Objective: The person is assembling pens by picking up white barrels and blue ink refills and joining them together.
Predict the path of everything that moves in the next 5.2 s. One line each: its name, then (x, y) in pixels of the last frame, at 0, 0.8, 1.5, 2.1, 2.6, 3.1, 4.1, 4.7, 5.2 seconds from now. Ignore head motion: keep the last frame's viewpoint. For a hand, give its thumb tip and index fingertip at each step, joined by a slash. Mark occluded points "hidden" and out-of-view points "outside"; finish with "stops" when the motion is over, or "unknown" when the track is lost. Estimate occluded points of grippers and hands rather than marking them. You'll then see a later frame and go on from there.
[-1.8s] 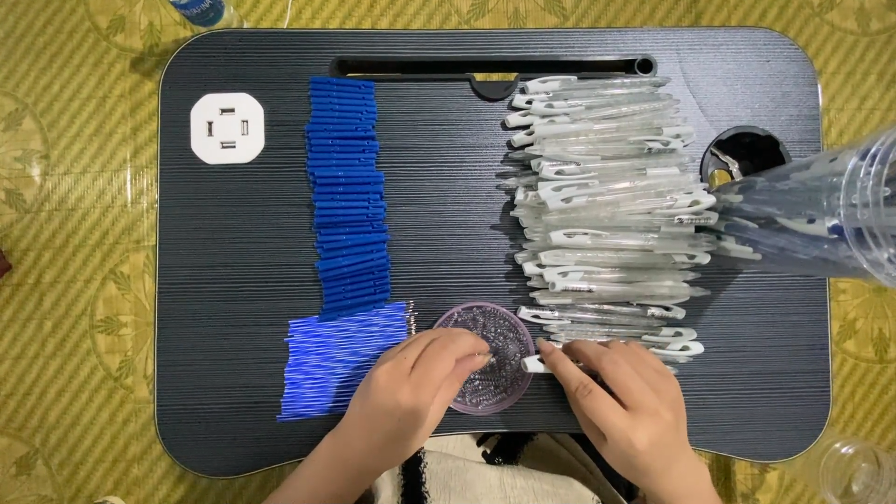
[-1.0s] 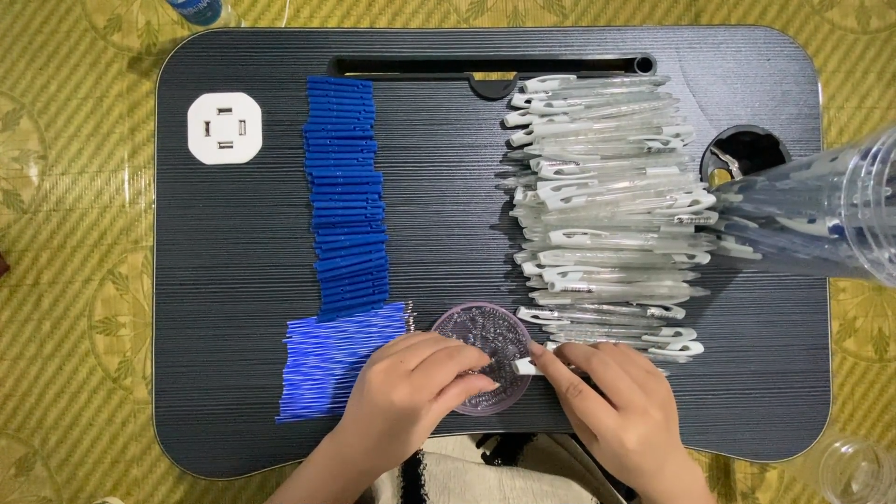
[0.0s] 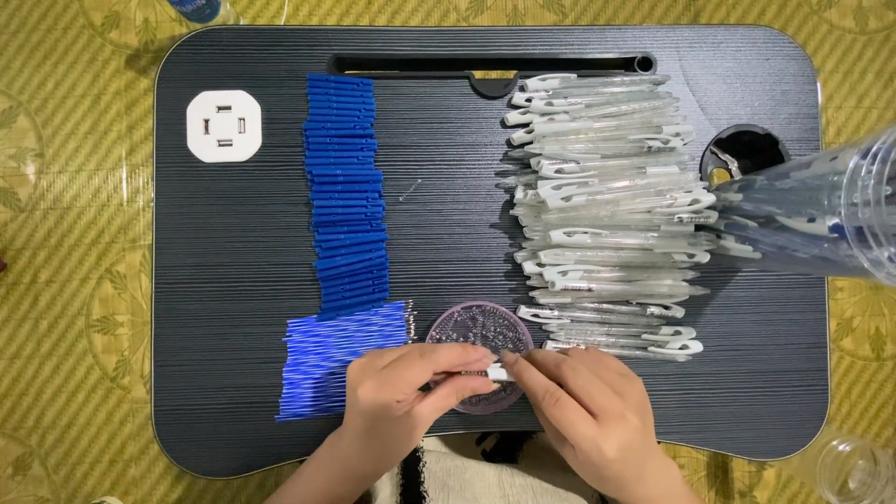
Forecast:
clear pen barrel with white clip: (553, 375) (605, 387) (551, 368) (555, 377) (560, 375) (549, 365) (531, 423) (546, 479) (617, 459)
thin blue ink refill: hidden hidden (416, 371) (541, 381) hidden hidden hidden hidden hidden
dark blue pen plunger: hidden hidden hidden hidden hidden (449, 363) (468, 417) (493, 465) (614, 431)
left hand: (487, 384)/(478, 358) (319, 347)/(312, 330) (369, 396)/(357, 390) (370, 337)/(358, 300) (337, 287)/(328, 273) (408, 399)/(417, 363) (485, 440)/(474, 411) outside/(465, 451) (409, 161)/(376, 141)
right hand: (524, 385)/(509, 360) (586, 383)/(615, 367) (518, 375)/(512, 354) (518, 387)/(521, 369) (522, 386)/(531, 369) (515, 375)/(510, 349) (491, 427)/(488, 397) (530, 489)/(488, 420) (611, 469)/(599, 410)

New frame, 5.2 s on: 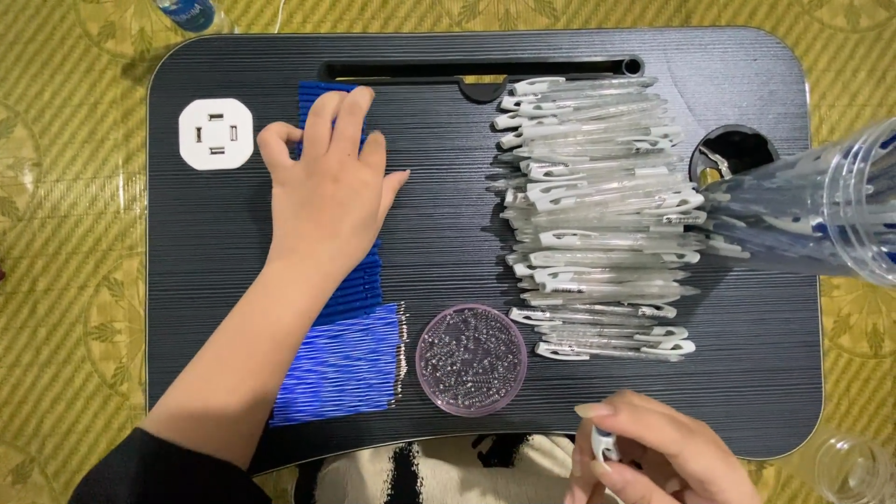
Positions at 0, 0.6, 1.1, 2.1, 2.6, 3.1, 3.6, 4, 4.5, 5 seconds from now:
clear pen barrel with white clip: (606, 459) (642, 447) (783, 389) hidden hidden hidden hidden hidden hidden hidden
clear pen barrel with white clip: (609, 353) (609, 353) (609, 353) (605, 348) (583, 370) (553, 398) (622, 395) (615, 389) (543, 367) (535, 374)
thin blue ink refill: hidden hidden hidden hidden hidden hidden hidden hidden (398, 367) (420, 374)
dark blue pen plunger: (603, 431) (659, 413) hidden hidden hidden hidden hidden hidden hidden hidden
small metal spring: (379, 162) (391, 171) (465, 229) (422, 355) (476, 386) hidden hidden hidden hidden hidden
left hand: (399, 167)/(366, 147) (395, 180)/(371, 146) (454, 226)/(454, 228) (411, 367)/(417, 358) (474, 400)/(466, 394) (492, 424)/(484, 405) (384, 333)/(380, 322) (354, 356)/(344, 337) (367, 395)/(381, 363) (388, 396)/(400, 373)
right hand: (601, 469)/(588, 411) (646, 461)/(661, 394) (831, 437)/(825, 414) (581, 382)/(575, 356) (551, 384)/(559, 365) (520, 413)/(526, 391) (610, 409)/(633, 387) (602, 404)/(627, 376) (510, 383)/(512, 361) (504, 387)/(503, 366)

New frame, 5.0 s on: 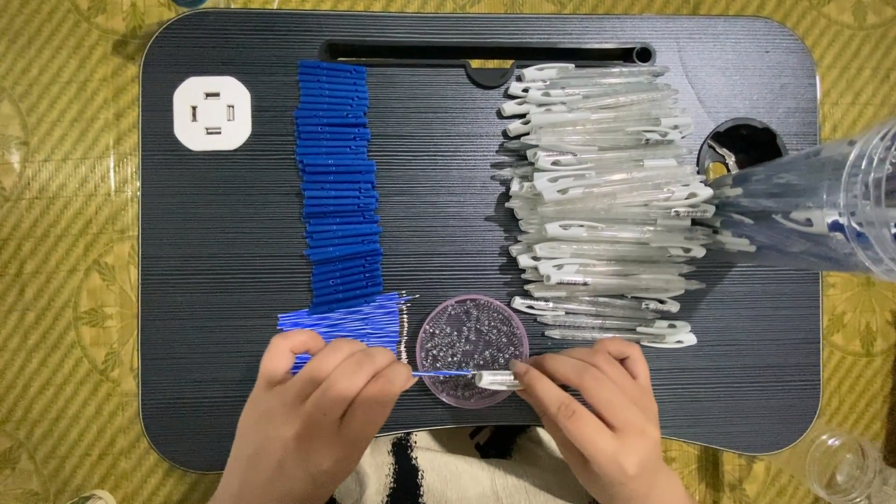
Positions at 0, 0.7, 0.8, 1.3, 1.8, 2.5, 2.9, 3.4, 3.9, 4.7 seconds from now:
clear pen barrel with white clip: (549, 378) (538, 385) (535, 388) (566, 380) (568, 374) (566, 378) (554, 379) (550, 391) (546, 399) (515, 470)
thin blue ink refill: (427, 374) (469, 392) hidden hidden hidden hidden hidden hidden hidden hidden
dark blue pen plunger: hidden hidden hidden hidden hidden hidden (458, 372) (458, 380) (471, 397) (482, 423)
left hand: (394, 396)/(408, 373) (428, 411)/(442, 393) (454, 421)/(463, 400) (337, 281)/(324, 251) (336, 299)/(324, 282) (347, 316)/(349, 309) (408, 404)/(425, 367) (418, 416)/(435, 383) (480, 412)/(470, 395) (493, 449)/(508, 386)
right hand: (513, 389)/(514, 367) (508, 396)/(502, 376) (503, 402)/(495, 383) (530, 396)/(538, 382) (538, 389)/(546, 374) (530, 388)/(537, 367) (515, 392)/(516, 357) (514, 404)/(510, 371) (517, 411)/(517, 395) (520, 478)/(494, 414)

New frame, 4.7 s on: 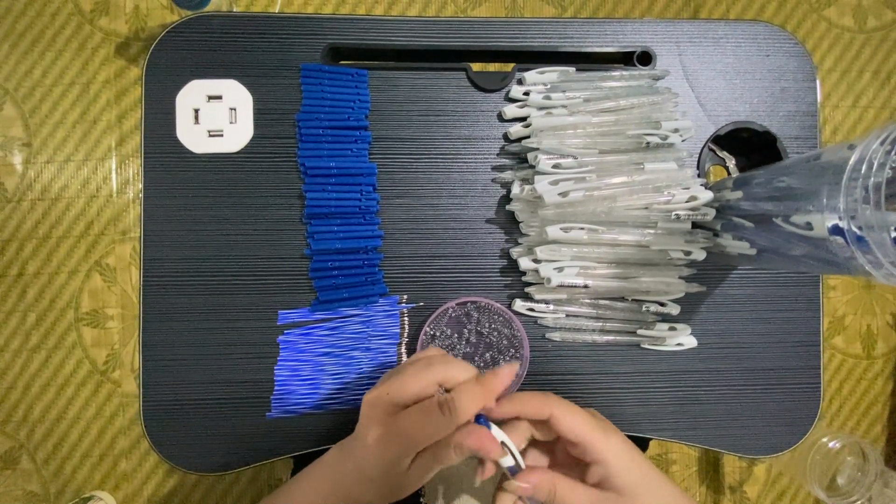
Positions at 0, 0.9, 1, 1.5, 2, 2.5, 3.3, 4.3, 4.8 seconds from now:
clear pen barrel with white clip: (622, 339) (622, 339) (622, 339) (639, 366) (640, 359) (577, 354) (589, 356) (534, 338) (554, 337)
thin blue ink refill: hidden hidden hidden hidden hidden hidden hidden (403, 348) (552, 340)
left hand: (494, 449)/(509, 385) (463, 417)/(489, 396) (464, 412)/(488, 395) (485, 372)/(487, 358) (490, 373)/(496, 350) (481, 380)/(471, 371) (304, 327)/(294, 312) (344, 363)/(339, 357) (337, 330)/(324, 312)

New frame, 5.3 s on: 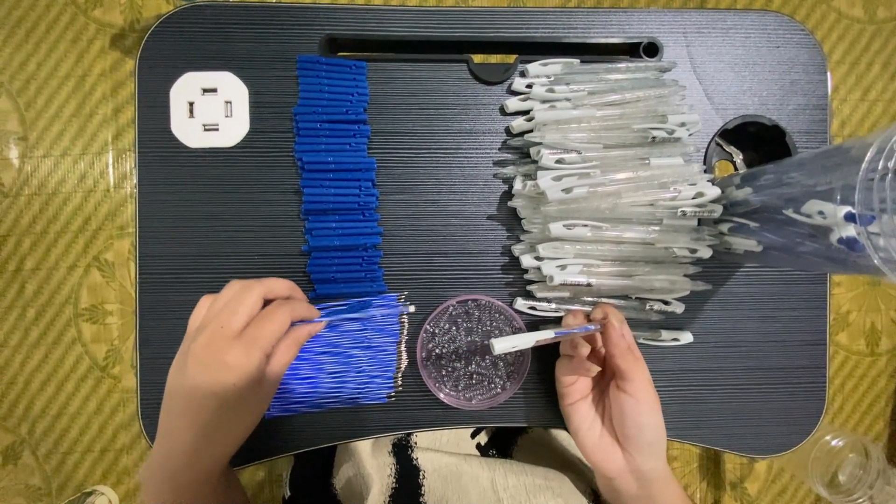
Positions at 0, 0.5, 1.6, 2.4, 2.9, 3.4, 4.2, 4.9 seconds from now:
clear pen barrel with white clip: (549, 336) (549, 337) (514, 368) (477, 395) (623, 428) hidden hidden hidden
clear pen barrel with white clip: (616, 332) (616, 332) (616, 332) (616, 332) (616, 332) (616, 332) (629, 363) (639, 379)
thin blue ink refill: (560, 335) (560, 336) (532, 368) (491, 397) (644, 432) hidden hidden hidden
dark blue pen plunger: hidden hidden (380, 368) (388, 375) (478, 401) hidden hidden hidden
left hand: (319, 330)/(314, 318) (325, 325)/(319, 311) (369, 377)/(345, 352) (388, 386)/(383, 368) (397, 419)/(402, 350) (370, 390)/(390, 366) (468, 349)/(470, 328) (482, 346)/(474, 338)
right hand: (611, 324)/(598, 311) (613, 325)/(600, 313) (571, 380)/(575, 371) (549, 409)/(543, 418) (683, 446)/(682, 428) outside/(881, 245) (614, 375)/(605, 350) (645, 385)/(655, 368)

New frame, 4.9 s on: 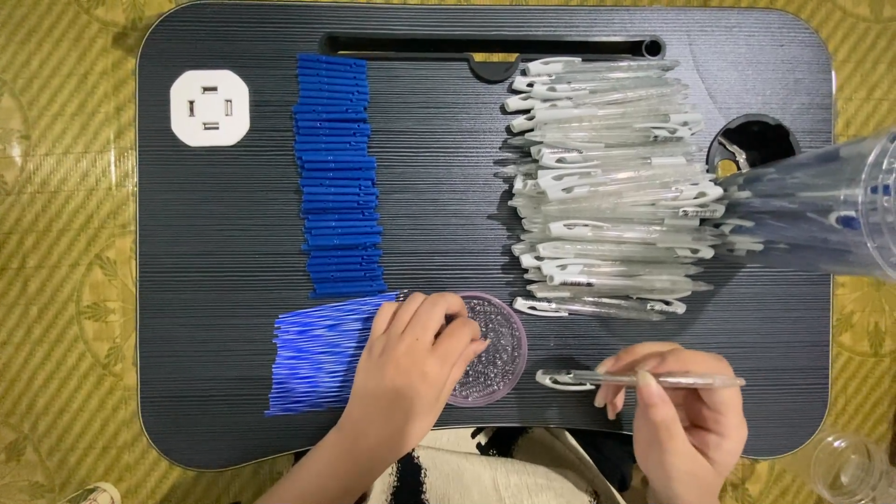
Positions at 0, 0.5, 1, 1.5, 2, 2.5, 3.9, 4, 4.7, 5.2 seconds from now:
clear pen barrel with white clip: (640, 379) (636, 367) (595, 357) (594, 375) (592, 374) (558, 353) (552, 350) (550, 354) (529, 375) (484, 409)
thin blue ink refill: hidden hidden hidden hidden hidden (430, 359) (569, 347) (567, 352) (546, 373) (495, 411)
dark blue pen plunger: hidden hidden hidden hidden hidden hidden (431, 353) (436, 353) (423, 374) (412, 397)
small metal spring: hidden (477, 350) (490, 370) hidden hidden hidden hidden hidden hidden hidden
left hand: (482, 345)/(474, 337) (471, 363)/(460, 354) (478, 385)/(458, 371) (419, 366)/(412, 352) (334, 329)/(326, 321) (393, 374)/(398, 367) (415, 368)/(408, 358) (420, 371)/(412, 360) (423, 393)/(400, 372) (404, 403)/(406, 389)
right hand: (645, 386)/(655, 369) (671, 369)/(665, 357) (640, 350)/(625, 344) (630, 345)/(615, 342) (633, 347)/(620, 345) (596, 350)/(584, 346) (594, 345)/(583, 338) (591, 349)/(579, 343) (567, 373)/(565, 362) (548, 419)/(525, 426)

